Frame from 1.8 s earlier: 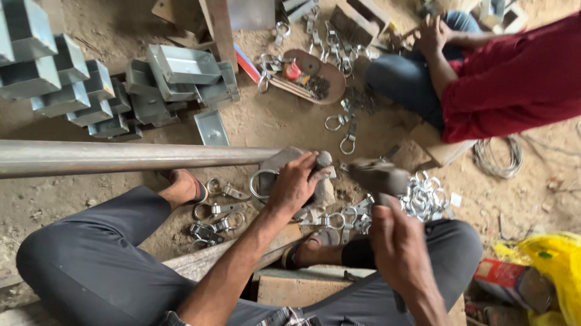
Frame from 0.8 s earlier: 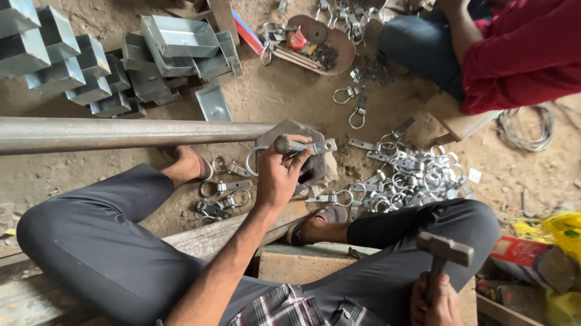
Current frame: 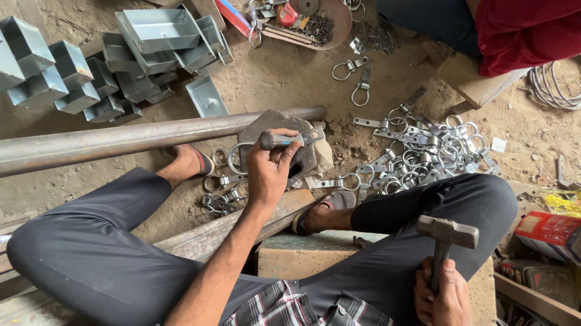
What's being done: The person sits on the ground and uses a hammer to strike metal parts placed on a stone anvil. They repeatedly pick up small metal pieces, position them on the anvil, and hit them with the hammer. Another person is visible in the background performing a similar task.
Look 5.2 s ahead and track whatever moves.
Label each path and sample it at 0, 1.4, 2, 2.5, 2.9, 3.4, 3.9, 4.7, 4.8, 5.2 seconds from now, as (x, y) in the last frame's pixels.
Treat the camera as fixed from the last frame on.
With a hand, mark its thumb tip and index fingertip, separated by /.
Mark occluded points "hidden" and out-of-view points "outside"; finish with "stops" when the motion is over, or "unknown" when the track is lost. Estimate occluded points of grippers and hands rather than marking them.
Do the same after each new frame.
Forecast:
small sledge hammer: (445, 240) (382, 203) (320, 143) (453, 241) (459, 238) (464, 239) (464, 237) (463, 234) (461, 235) (397, 212)
steel punch with blue marking: (279, 140) (289, 138) (298, 138) (250, 134) (250, 125) (271, 151) (277, 140) (286, 150) (288, 152) (301, 152)
left hand: (297, 144)/(293, 137) (305, 144)/(299, 141) (306, 143)/(303, 134) (271, 134)/(272, 131) (269, 132)/(271, 127) (290, 160)/(290, 151) (292, 148)/(293, 143) (304, 156)/(302, 151) (305, 157)/(305, 152) (312, 156)/(311, 147)
right hand: (452, 253)/(426, 274) (384, 226)/(378, 234) (332, 176)/(335, 180) (457, 256)/(432, 268) (462, 255)/(437, 270) (468, 257)/(442, 273) (467, 255)/(441, 272) (466, 251)/(440, 268) (463, 251)/(438, 269) (396, 231)/(390, 241)

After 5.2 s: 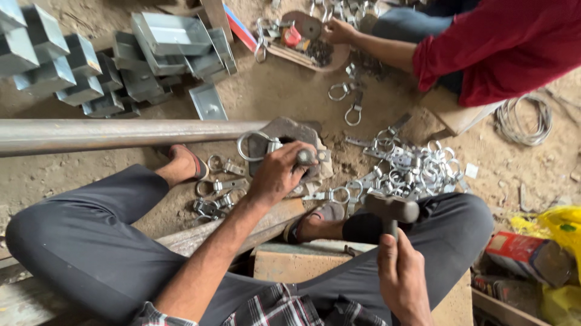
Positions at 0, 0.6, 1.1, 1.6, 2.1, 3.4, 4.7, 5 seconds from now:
small sledge hammer: (391, 216) (369, 211) (421, 259) (423, 257) (421, 256) (385, 217) (424, 244) (423, 245)
steel punch with blue marking: (304, 158) (294, 156) (269, 135) (289, 142) (289, 143) (307, 136) (295, 140) (292, 139)
metal strap with ring: (282, 150) (283, 150) (286, 149) (289, 151) (288, 153) (282, 147) (301, 140) (300, 141)
left hand: (314, 163)/(314, 155) (308, 157)/(310, 151) (284, 136)/(286, 132) (305, 152)/(305, 148) (308, 153)/(306, 148) (317, 145)/(311, 138) (314, 141)/(305, 134) (312, 143)/(302, 134)
right hand: (390, 232)/(384, 242) (370, 237)/(367, 234) (422, 278)/(400, 290) (424, 274)/(403, 287) (425, 273)/(404, 289) (390, 236)/(375, 255) (433, 256)/(412, 277) (433, 259)/(411, 280)

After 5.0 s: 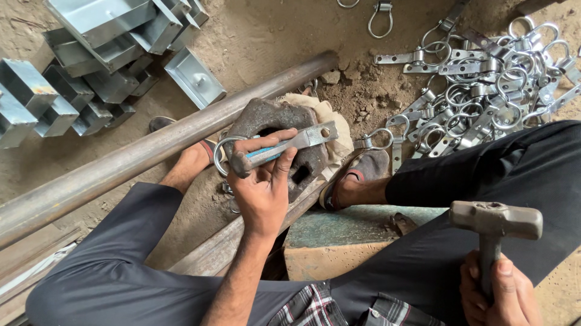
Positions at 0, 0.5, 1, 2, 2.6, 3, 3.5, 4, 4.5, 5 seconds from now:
small sledge hammer: (493, 231) (488, 232) (476, 229) (312, 165) (405, 190) (517, 248) (505, 242) (502, 242) (499, 237) (460, 227)
steel punch with blue marking: (261, 157) (274, 157) (277, 158) (296, 146) (285, 147) (254, 165) (263, 159) (261, 154) (268, 144) (284, 135)
metal strap with ring: (280, 145) (278, 150) (271, 160) (251, 166) (246, 168) (258, 173) (260, 169) (260, 170) (265, 165) (260, 159)
left hand: (292, 152)/(275, 142) (302, 152)/(287, 143) (304, 156)/(291, 147) (302, 148)/(293, 127) (297, 150)/(288, 133) (278, 166)/(272, 157) (288, 159)/(284, 151) (288, 154)/(282, 146) (292, 148)/(287, 142) (301, 138)/(291, 127)
right hand: (510, 258)/(476, 276) (502, 257)/(473, 278) (486, 256)/(460, 276) (332, 216)/(338, 211) (417, 234)/(410, 248) (515, 273)/(479, 279) (509, 267)/(476, 281) (508, 267)/(475, 281) (503, 265)/(473, 276) (458, 257)/(442, 268)

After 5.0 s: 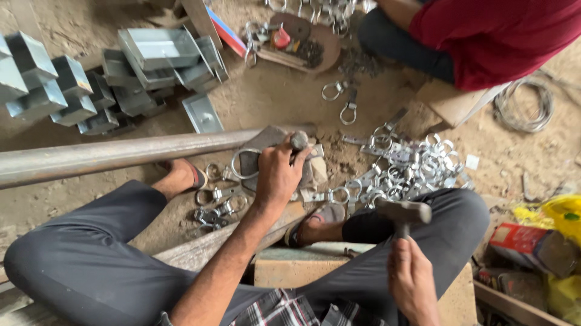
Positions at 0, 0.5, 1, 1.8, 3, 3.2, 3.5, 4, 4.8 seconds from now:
small sledge hammer: (402, 219) (326, 144) (431, 263) (432, 253) (377, 223) (362, 193) (379, 182) (405, 222) (422, 242)
steel punch with blue marking: (298, 144) (301, 145) (273, 153) (277, 159) (289, 153) (292, 158) (303, 159) (279, 149) (279, 153)
left hand: (309, 148)/(303, 140) (311, 149)/(305, 140) (296, 153)/(292, 148) (293, 164)/(292, 157) (304, 163)/(302, 158) (306, 164)/(304, 157) (311, 166)/(309, 156) (293, 153)/(293, 150) (296, 157)/(295, 152)
right hand: (401, 238)/(391, 253) (357, 176)/(351, 177) (436, 278)/(421, 275) (436, 271)/(416, 286) (379, 245)/(369, 259) (365, 224)/(362, 232) (347, 203)/(344, 205) (402, 245)/(388, 257) (423, 259)/(404, 273)

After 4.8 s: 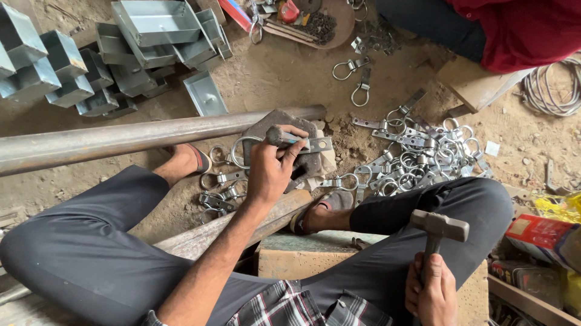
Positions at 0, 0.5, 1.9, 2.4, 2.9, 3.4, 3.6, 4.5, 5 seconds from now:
small sledge hammer: (437, 234) (437, 230) (575, 196) (426, 174) (444, 242) (441, 238) (431, 235) (369, 163) (437, 241)
steel punch with blue marking: (285, 138) (292, 140) (321, 136) (319, 136) (281, 135) (289, 135) (294, 135) (291, 131) (283, 130)
metal strap with ring: (283, 149) (285, 146) (278, 149) (281, 152) (277, 151) (282, 148) (277, 148) (270, 150) (278, 151)
left hand: (303, 142)/(303, 136) (308, 144)/(307, 139) (324, 143)/(320, 132) (324, 143)/(318, 135) (300, 140)/(300, 135) (307, 141)/(306, 134) (311, 141)/(309, 135) (305, 132)/(304, 129) (300, 136)/(298, 131)
right hand: (438, 252)/(415, 265) (437, 249)/(415, 264) (458, 167)/(429, 174) (424, 204)/(409, 216) (442, 264)/(420, 271) (440, 259)/(417, 268) (430, 256)/(412, 268) (377, 200)/(371, 216) (435, 265)/(414, 276)

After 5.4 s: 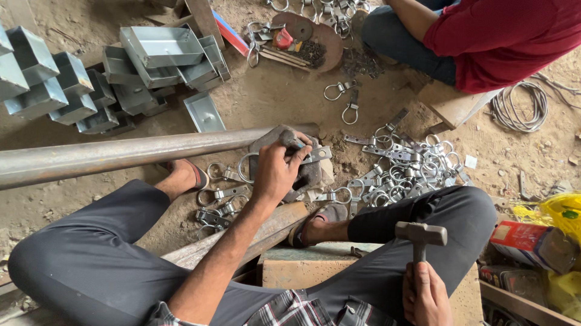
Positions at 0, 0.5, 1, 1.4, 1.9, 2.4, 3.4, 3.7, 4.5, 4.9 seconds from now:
small sledge hammer: (420, 241) (420, 240) (406, 230) (567, 207) (412, 206) (428, 255) (429, 248) (426, 248) (529, 214) (374, 193)
steel punch with blue marking: (294, 142) (294, 143) (304, 142) (311, 144) (300, 135) (278, 145) (288, 154) (295, 149) (311, 155) (312, 165)
left hand: (311, 148)/(308, 144) (311, 148)/(310, 143) (314, 147)/(311, 140) (317, 149)/(312, 138) (311, 140)/(306, 136) (293, 146)/(294, 140) (305, 160)/(303, 156) (307, 160)/(307, 157) (320, 163)/(316, 158) (318, 166)/(318, 162)
right hand: (422, 256)/(406, 276) (423, 257)/(407, 274) (405, 250)/(395, 266) (461, 205)/(435, 230) (412, 236)/(401, 254) (431, 276)/(413, 289) (433, 265)/(416, 286) (430, 267)/(414, 286) (444, 231)/(431, 224) (382, 227)/(384, 231)

